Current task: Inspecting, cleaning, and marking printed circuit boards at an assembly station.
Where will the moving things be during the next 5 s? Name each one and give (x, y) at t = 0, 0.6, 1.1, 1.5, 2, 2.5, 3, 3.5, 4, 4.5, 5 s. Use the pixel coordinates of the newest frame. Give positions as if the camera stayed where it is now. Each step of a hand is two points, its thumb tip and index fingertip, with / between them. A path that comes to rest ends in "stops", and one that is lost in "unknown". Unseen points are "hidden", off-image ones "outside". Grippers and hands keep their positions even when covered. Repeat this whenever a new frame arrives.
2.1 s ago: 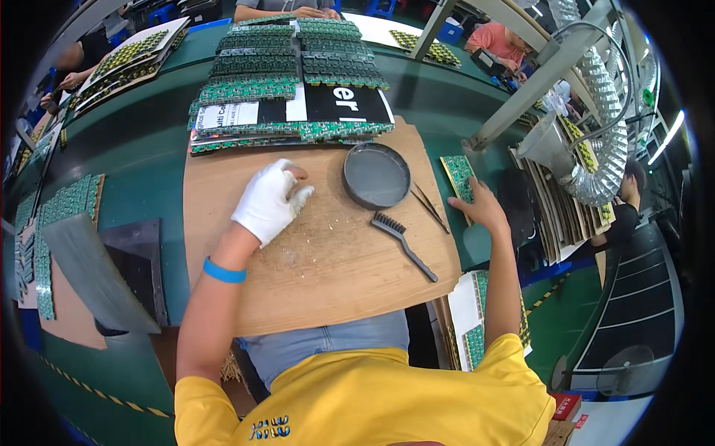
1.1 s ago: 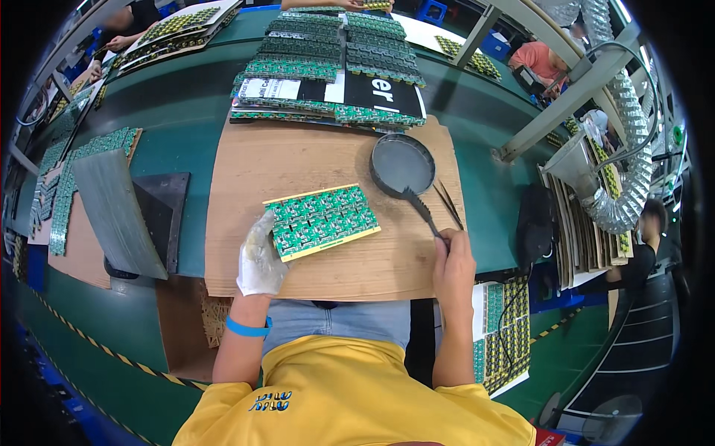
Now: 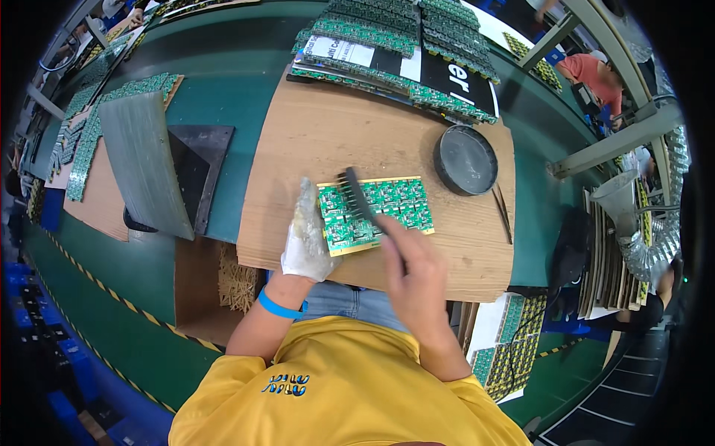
green circuit board panel: (375, 213) (376, 217) (369, 210) (369, 208) (372, 210) (369, 208) (370, 201) (326, 213) (185, 250) (121, 172) (126, 160)
black cleaning brush: (371, 214) (430, 210) (478, 183) (403, 223) (359, 248) (439, 221) (467, 224) (469, 233) stops
left hand: (309, 192)/(355, 181) (302, 193)/(332, 182) (294, 186)/(328, 179) (290, 188)/(326, 178) (307, 194)/(338, 187) (303, 189)/(331, 182) (294, 192)/(325, 182) (237, 207)/(274, 192) (176, 253)/(185, 237) (129, 170)/(114, 175) (118, 144)/(112, 156)
right hand: (396, 238)/(393, 216) (442, 234)/(436, 208) (486, 199)/(486, 183) (425, 251)/(417, 231) (414, 270)/(405, 244) (438, 252)/(435, 228) (473, 246)/(474, 233) (404, 205)/(380, 195) (250, 306)/(218, 304) (269, 263)/(252, 241) (266, 266)/(254, 246)

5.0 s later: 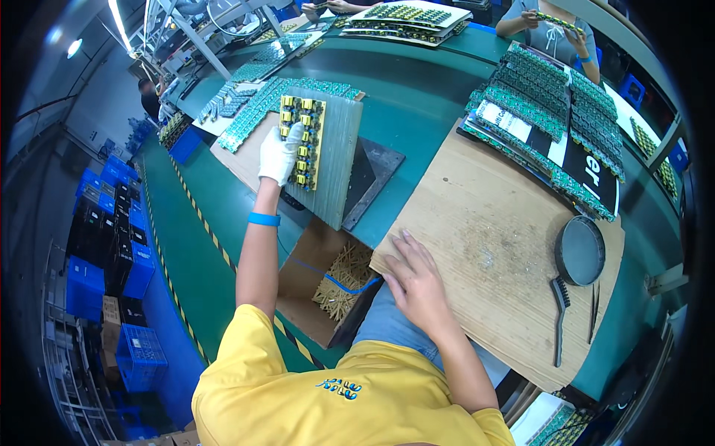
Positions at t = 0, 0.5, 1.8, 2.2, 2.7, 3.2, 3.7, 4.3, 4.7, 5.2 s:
green circuit board panel: (302, 140) (300, 249) (329, 216) (291, 140) (300, 129) (298, 140) (287, 239) (290, 245) (449, 183) (553, 119)
left hand: (300, 124)/(288, 131) (290, 234)/(302, 237) (287, 228)/(266, 217) (305, 140)/(285, 143) (313, 145)/(283, 143) (303, 138)/(295, 129) (293, 238)/(288, 225) (268, 246)/(276, 238) (440, 168)/(440, 169) (541, 126)/(531, 108)
right hand: (390, 277)/(389, 257) (315, 272)/(318, 252) (366, 233)/(368, 225) (385, 235)/(383, 222) (409, 237)/(403, 232) (411, 233)/(406, 227) (314, 243)/(309, 232) (316, 245)/(316, 242) (470, 194)/(465, 202) (620, 176)/(625, 175)

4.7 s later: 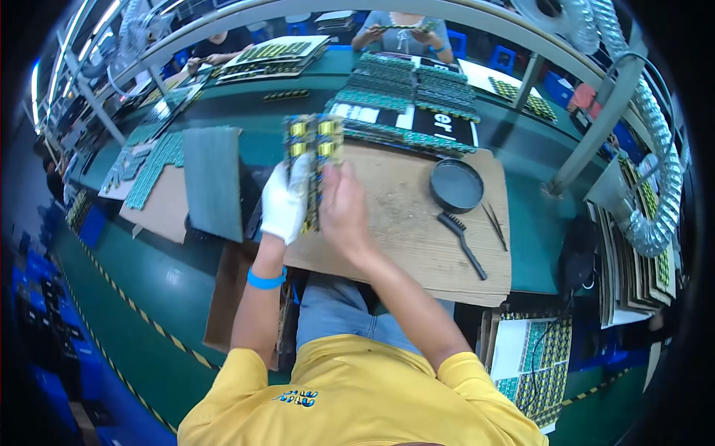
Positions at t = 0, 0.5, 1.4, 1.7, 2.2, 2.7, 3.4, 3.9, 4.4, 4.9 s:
green circuit board panel: (313, 167) (393, 96) (381, 115) (380, 117) (384, 115) (371, 112) (367, 103) (370, 99) (378, 100) (378, 100)
green circuit board half panel: hidden (457, 100) (445, 116) (444, 113) (445, 109) (449, 111) (449, 111) (449, 111) (449, 108) (441, 107)
left hand: (302, 157)/(305, 162) (383, 105)/(372, 95) (380, 121)/(387, 107) (378, 122)/(387, 108) (373, 123)/(379, 104) (364, 120)/(361, 89) (357, 109)/(347, 85) (352, 107)/(344, 88) (357, 107)/(349, 88) (347, 107)/(343, 90)
right hand: (329, 166)/(330, 177) (466, 114)/(472, 112) (440, 124)/(445, 107) (439, 121)/(444, 106) (434, 114)/(440, 97) (389, 127)/(389, 106) (395, 113)/(392, 96) (399, 106)/(401, 88) (435, 109)/(447, 99) (441, 105)/(461, 102)

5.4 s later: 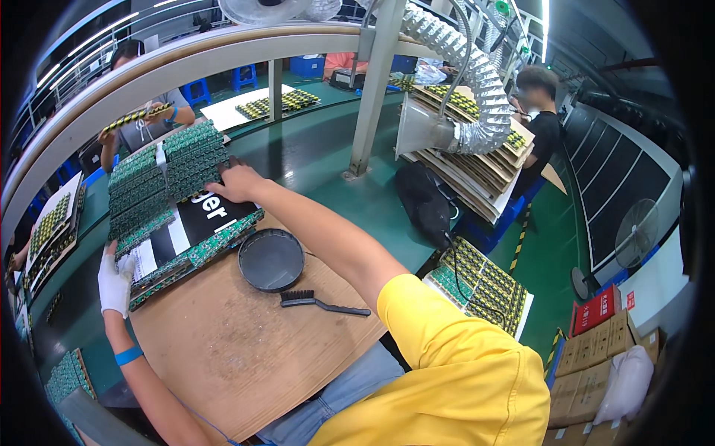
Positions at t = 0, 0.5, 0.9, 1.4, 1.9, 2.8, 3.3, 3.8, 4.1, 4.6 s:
green circuit board strip: (225, 240) (225, 240) (225, 240) (225, 240) (225, 240) (233, 252) (247, 235) (232, 229) (225, 228) (223, 229)
left hand: (127, 259)/(114, 241) (130, 259)/(116, 240) (126, 265)/(112, 249) (139, 252)/(118, 236) (137, 255)/(115, 241) (182, 262)/(171, 241) (175, 245)/(171, 236) (168, 237)/(165, 237) (171, 247)/(166, 239) (175, 262)/(168, 239)
right hand: (206, 188)/(220, 163) (206, 190)/(218, 167) (204, 191)/(214, 181) (218, 152)/(226, 146) (212, 137)/(219, 124) (277, 234)/(246, 234) (292, 231)/(265, 224) (278, 221)/(256, 213) (264, 215)/(246, 207) (263, 218)/(255, 199)

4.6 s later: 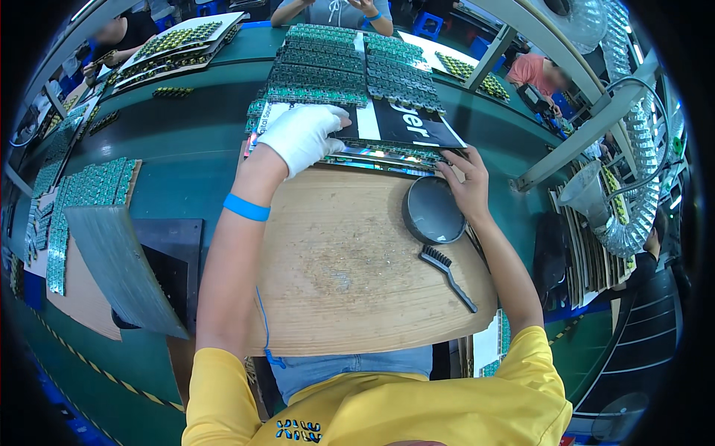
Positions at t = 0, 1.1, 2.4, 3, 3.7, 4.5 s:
left hand: (340, 146)/(346, 121) (279, 163)/(256, 116) (291, 124)/(255, 84) (299, 116)/(266, 85) (296, 119)/(267, 93) (297, 123)/(270, 100)
right hand: (441, 168)/(446, 148) (424, 170)/(457, 133) (439, 133)/(460, 122) (407, 101)/(427, 84) (413, 70)/(425, 69) (401, 57)/(417, 54)

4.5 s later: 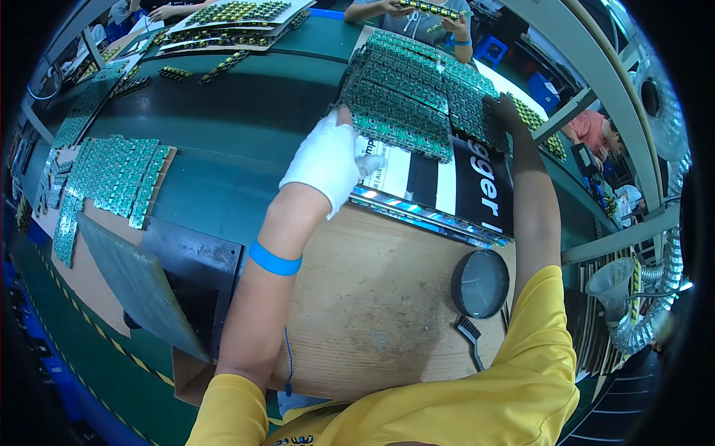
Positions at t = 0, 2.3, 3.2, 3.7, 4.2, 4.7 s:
black and white printed sheet loaded with circuit boards: (438, 134) (499, 195) stops
left hand: (375, 158)/(348, 120) (598, 16)/(569, 0) unknown
right hand: (483, 93)/(497, 92) (646, 129)/(651, 121) (643, 116)/(641, 112) (646, 179)/(645, 172) (643, 172)/(644, 165) (640, 138)/(657, 129)

